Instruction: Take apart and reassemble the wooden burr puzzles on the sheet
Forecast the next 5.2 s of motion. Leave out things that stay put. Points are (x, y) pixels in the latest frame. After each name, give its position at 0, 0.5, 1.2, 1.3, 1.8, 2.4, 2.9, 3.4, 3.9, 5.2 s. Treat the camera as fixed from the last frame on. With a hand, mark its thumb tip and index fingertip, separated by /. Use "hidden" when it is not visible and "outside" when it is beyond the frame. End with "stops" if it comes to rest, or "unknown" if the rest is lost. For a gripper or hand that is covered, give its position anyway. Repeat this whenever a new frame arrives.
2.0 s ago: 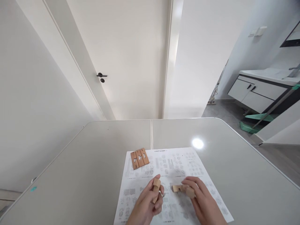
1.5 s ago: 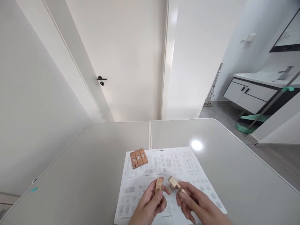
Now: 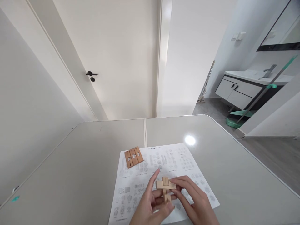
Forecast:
light wooden notched block: (166, 190) (155, 182) (156, 182) (158, 183) (165, 190) (168, 195) (170, 203) (183, 157) (182, 149) (183, 149)
light wooden notched block: (166, 185) (153, 177) (154, 175) (155, 177) (161, 183) (167, 189) (165, 201) (182, 155) (181, 148) (184, 149)
light wooden notched block: hidden (170, 182) (171, 180) (171, 183) (173, 188) (170, 196) (174, 206) (182, 158) (181, 150) (183, 150)
left hand: (171, 203)/(161, 172) (161, 189)/(153, 171) (164, 190)/(153, 169) (165, 191)/(155, 170) (168, 200)/(164, 175) (173, 214)/(171, 184) (175, 216)/(177, 191) (149, 183)/(151, 174) (145, 180)/(149, 178) (146, 177)/(149, 176)
right hand: (176, 190)/(170, 185) (175, 186)/(172, 178) (175, 180)/(174, 188) (174, 183)/(171, 189) (175, 192)/(168, 186) (175, 195)/(171, 189) (175, 197)/(173, 211) (187, 159)/(189, 169) (185, 149)/(188, 158) (183, 182)/(185, 192)

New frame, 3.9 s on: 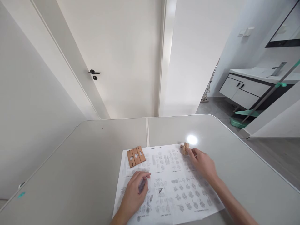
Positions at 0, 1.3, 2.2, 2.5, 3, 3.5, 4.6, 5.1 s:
brown slotted wooden slat: (131, 159) (131, 159) (131, 159) (131, 159) (131, 159) (131, 159) hidden (125, 172)
brown wooden slat with side notch: (136, 156) (136, 156) (136, 156) (136, 156) (136, 156) (136, 156) (134, 157) (130, 174)
brown slotted wooden slat: (141, 154) (141, 154) (141, 154) (141, 154) (141, 154) (141, 154) (139, 154) (135, 170)
left hand: (148, 179)/(152, 177) (149, 176)/(152, 175) (147, 177)/(151, 176) (147, 177)/(151, 176) (147, 177)/(151, 177) (147, 177)/(151, 177) (141, 159)/(138, 146) (137, 177)/(136, 161)
right hand: (189, 149)/(192, 158) (187, 183)/(189, 193) (188, 185)/(190, 196) (188, 185)/(189, 196) (188, 185)/(189, 196) (188, 186)/(189, 196) (188, 184)/(190, 196) (189, 187)/(191, 197)

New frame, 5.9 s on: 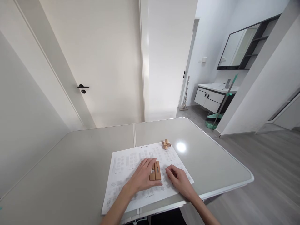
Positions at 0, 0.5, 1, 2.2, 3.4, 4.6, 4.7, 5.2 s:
brown slotted wooden slat: (132, 171) (145, 174) (139, 165) (151, 175) (150, 180) (158, 187) (159, 185) (163, 189)
brown slotted wooden slat: (157, 171) (157, 172) (160, 172) (159, 173) (158, 181) (155, 188) (156, 186) (162, 189)
left hand: (162, 187)/(158, 160) (152, 191)/(150, 162) (136, 160)/(142, 157) (147, 172)/(149, 176) (146, 175)/(146, 182) (151, 179)/(151, 188) (152, 180)/(153, 188) (157, 181)/(159, 189)
right hand: (167, 169)/(168, 176) (159, 185)/(155, 160) (160, 181)/(161, 164) (159, 183)/(161, 164) (159, 197)/(157, 167) (161, 205)/(153, 170) (161, 205)/(153, 171) (168, 209)/(159, 171)

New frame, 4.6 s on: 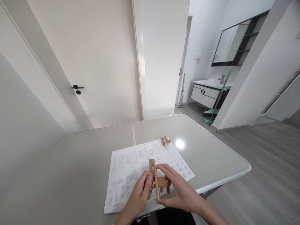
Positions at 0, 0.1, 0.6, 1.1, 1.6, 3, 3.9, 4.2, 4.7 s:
brown slotted wooden slat: (160, 182) (160, 180) (165, 183) (165, 184) (165, 184) (142, 163) (143, 171) (138, 176) (139, 185)
brown wooden slat with side notch: (152, 164) (152, 164) (152, 164) (152, 164) (152, 164) (152, 164) (147, 166) (145, 169) (137, 169)
brown slotted wooden slat: (157, 184) (157, 182) (164, 184) (165, 185) (164, 185) (138, 165) (139, 168) (135, 169) (137, 175)
left hand: (152, 175)/(152, 184) (153, 176)/(154, 184) (158, 176)/(160, 184) (160, 177)/(162, 183) (159, 178)/(162, 181) (135, 164)/(138, 169) (135, 165)/(137, 171) (131, 165)/(134, 173) (134, 167)/(138, 171)
right hand: (163, 200)/(154, 166) (163, 200)/(154, 167) (170, 203)/(160, 167) (170, 204)/(161, 166) (171, 203)/(160, 167) (160, 173)/(158, 163) (153, 173)/(154, 172) (154, 173)/(152, 171) (148, 165)/(144, 167)

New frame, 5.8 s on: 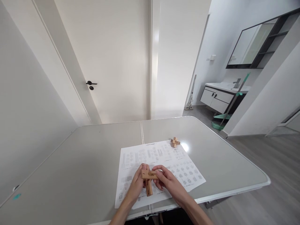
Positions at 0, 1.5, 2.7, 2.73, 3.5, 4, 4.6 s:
light wooden notched block: (175, 142) (175, 142) (175, 142) (175, 142) (175, 140) (174, 142) (173, 163)
light wooden notched block: (175, 142) (175, 142) (175, 142) (175, 142) (175, 140) (174, 142) (172, 164)
light wooden notched block: (175, 143) (175, 143) (175, 143) (175, 143) (175, 140) (175, 142) (174, 164)
brown slotted wooden slat: (149, 186) (173, 157) (183, 148) stops
brown wooden slat with side notch: (150, 174) (173, 157) (183, 148) stops
brown slotted wooden slat: (147, 179) (173, 157) (183, 148) stops
left hand: (147, 165)/(148, 175) (140, 162)/(142, 162) (143, 163)/(143, 164) (143, 163)/(143, 164) (173, 137)/(171, 135) (171, 144)/(169, 146) (175, 173)/(175, 165)
right hand: (156, 169)/(153, 171) (179, 156)/(180, 162) (178, 168)/(177, 170) (178, 167)/(177, 170) (180, 164)/(178, 168) (183, 152)/(176, 156) (176, 170)/(173, 178)

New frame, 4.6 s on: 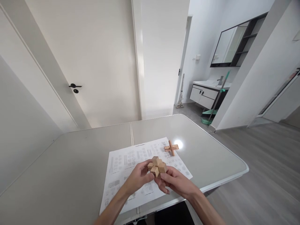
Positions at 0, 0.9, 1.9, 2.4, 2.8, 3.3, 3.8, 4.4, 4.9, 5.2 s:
light wooden notched block: (157, 166) (157, 173) (134, 162) (122, 162) (122, 162) (122, 162) (122, 162) (119, 162) (116, 157) (116, 157)
light wooden notched block: (157, 167) (155, 172) (157, 161) (152, 165) (146, 170) (143, 166) (113, 163) (119, 167) (114, 160) (116, 160)
light wooden notched block: (158, 167) (159, 168) (161, 160) (156, 164) (152, 169) (143, 188) (132, 160) (121, 159) (117, 155) (117, 155)
left hand: (158, 176)/(161, 167) (162, 184)/(154, 167) (137, 167)/(133, 158) (126, 165)/(124, 157) (147, 172)/(148, 179) (141, 170)/(142, 172) (114, 167)/(111, 163) (126, 165)/(120, 155) (121, 156)/(115, 153) (123, 155)/(119, 150)
right hand: (160, 174)/(158, 181) (158, 175)/(155, 176) (161, 166)/(160, 168) (157, 170)/(157, 172) (153, 174)/(152, 175) (146, 193)/(144, 192) (136, 166)/(137, 165) (138, 171)/(134, 169) (148, 171)/(145, 169) (171, 150)/(174, 146)

